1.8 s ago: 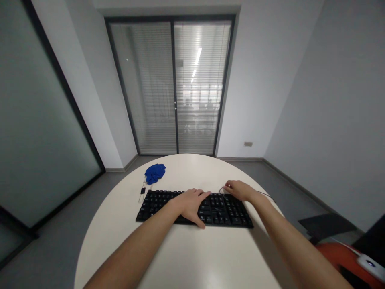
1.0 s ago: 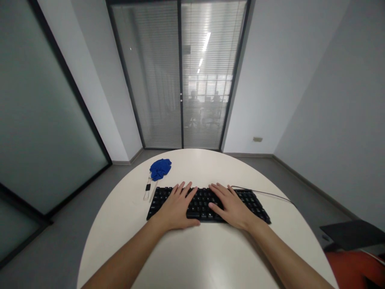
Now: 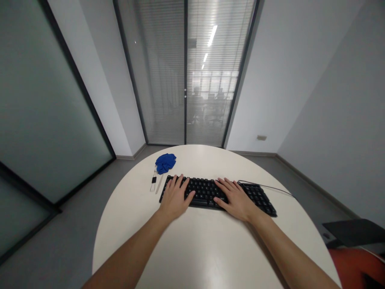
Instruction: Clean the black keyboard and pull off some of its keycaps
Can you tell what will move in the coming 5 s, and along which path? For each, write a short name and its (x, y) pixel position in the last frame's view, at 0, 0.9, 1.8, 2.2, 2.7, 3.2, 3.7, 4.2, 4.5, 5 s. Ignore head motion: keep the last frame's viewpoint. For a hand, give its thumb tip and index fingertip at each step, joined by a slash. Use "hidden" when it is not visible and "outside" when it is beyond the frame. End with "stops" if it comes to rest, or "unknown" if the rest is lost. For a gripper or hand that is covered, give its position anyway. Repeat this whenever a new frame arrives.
crumpled white wipe: hidden hidden hidden hidden (149, 159) (198, 178) (216, 189) (220, 190) stops
left hand: (192, 191)/(189, 178) (161, 175)/(158, 182) (156, 173)/(158, 172) (157, 173)/(159, 173) (152, 166)/(149, 155) (188, 181)/(193, 171) (193, 197)/(197, 183) (171, 189)/(173, 189) (174, 189)/(175, 191) (174, 189)/(176, 191)
right hand: (215, 199)/(214, 182) (216, 199)/(215, 182) (216, 199)/(214, 183) (216, 198)/(215, 183) (216, 198)/(215, 183) (211, 197)/(211, 178) (228, 195)/(212, 180) (226, 193)/(216, 186) (225, 193)/(216, 187) (213, 207)/(211, 188)

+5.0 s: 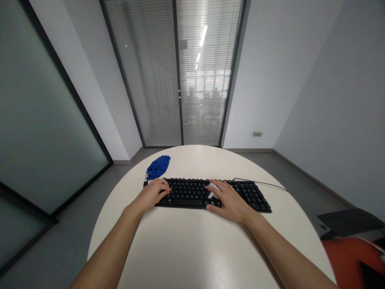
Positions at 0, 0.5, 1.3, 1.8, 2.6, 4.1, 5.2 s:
black keyboard: (211, 194) (211, 194) (232, 200) (235, 200) (233, 199) (240, 202) (241, 202)
crumpled white wipe: (213, 191) (214, 190) (226, 191) (218, 193) (214, 197) (197, 191) (190, 186)
left hand: (169, 191)/(171, 193) (170, 193)/(174, 194) (183, 193)/(186, 192) (185, 192)/(187, 193) (179, 188)/(185, 184) (180, 191)/(185, 180) (181, 191)/(184, 180)
right hand: (209, 207)/(206, 188) (210, 211)/(205, 189) (218, 189)/(219, 189) (213, 194)/(210, 186) (212, 198)/(202, 192) (191, 196)/(192, 194) (191, 187)/(190, 176)

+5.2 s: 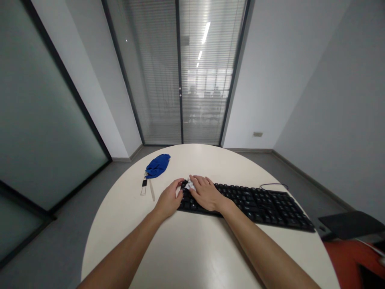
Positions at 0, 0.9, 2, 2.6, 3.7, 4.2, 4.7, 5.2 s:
crumpled white wipe: (190, 185) (184, 186) hidden (193, 186) (192, 186) (194, 188) (196, 189) (194, 195)
left hand: (181, 191)/(185, 180) (187, 210)/(182, 177) (184, 214)/(183, 180) (185, 213)/(185, 181) (186, 212)/(188, 183) (185, 212)/(189, 185) (185, 213)/(191, 196) (185, 213)/(192, 196)
right hand: (191, 187)/(190, 176) (191, 187)/(181, 184) unknown

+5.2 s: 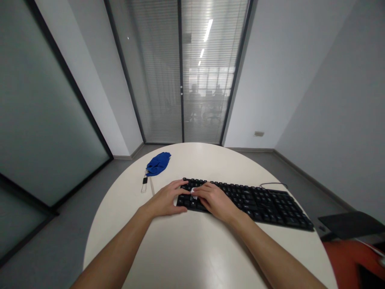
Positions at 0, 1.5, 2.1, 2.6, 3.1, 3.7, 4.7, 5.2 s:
crumpled white wipe: (194, 193) (190, 186) (189, 194) (194, 199) (186, 202) (202, 203) (200, 189) (199, 185)
left hand: (185, 210)/(192, 194) (185, 210)/(189, 187) (185, 210)/(188, 185) (185, 210)/(188, 184) (186, 210)/(188, 184) (185, 211)/(190, 187) (185, 210)/(192, 195) (185, 210)/(192, 195)
right hand: (200, 198)/(189, 196) (196, 190)/(188, 186) (196, 198)/(187, 198) (201, 201)/(193, 204) (193, 207)/(184, 207) (211, 203)/(199, 207) (202, 188)/(197, 188) (203, 187)/(195, 185)

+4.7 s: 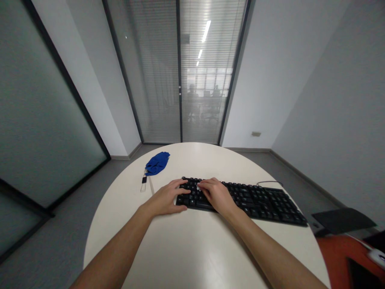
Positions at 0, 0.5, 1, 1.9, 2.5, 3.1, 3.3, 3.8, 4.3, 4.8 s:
crumpled white wipe: (199, 187) (198, 184) (207, 185) (198, 182) (194, 183) (196, 185) (195, 185) (193, 188) (194, 189) (197, 191)
right hand: (201, 187)/(196, 186) (202, 185)/(194, 184) (212, 186)/(206, 184) (201, 182)/(196, 182) (200, 185)/(192, 186) (203, 188)/(195, 186) (200, 188)/(192, 188) (198, 191)/(191, 188) (200, 194)/(193, 194) (205, 196)/(196, 195)

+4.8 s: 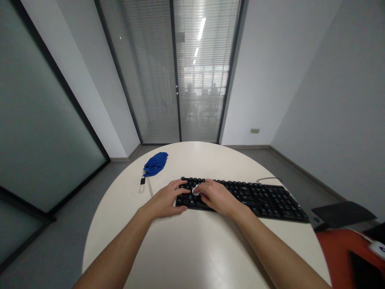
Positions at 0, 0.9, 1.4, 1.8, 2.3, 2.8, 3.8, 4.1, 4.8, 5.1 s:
crumpled white wipe: (196, 190) (197, 194) (200, 198) (195, 194) (200, 195) (203, 194) (207, 185) stops
right hand: (204, 195)/(195, 195) (201, 197)/(195, 199) (204, 200)/(198, 200) (197, 198)/(192, 200) (201, 201)/(196, 202) (206, 199)/(200, 198) (209, 190)/(202, 185) (209, 193)/(200, 192) (210, 191)/(203, 190) (206, 190)/(199, 185)

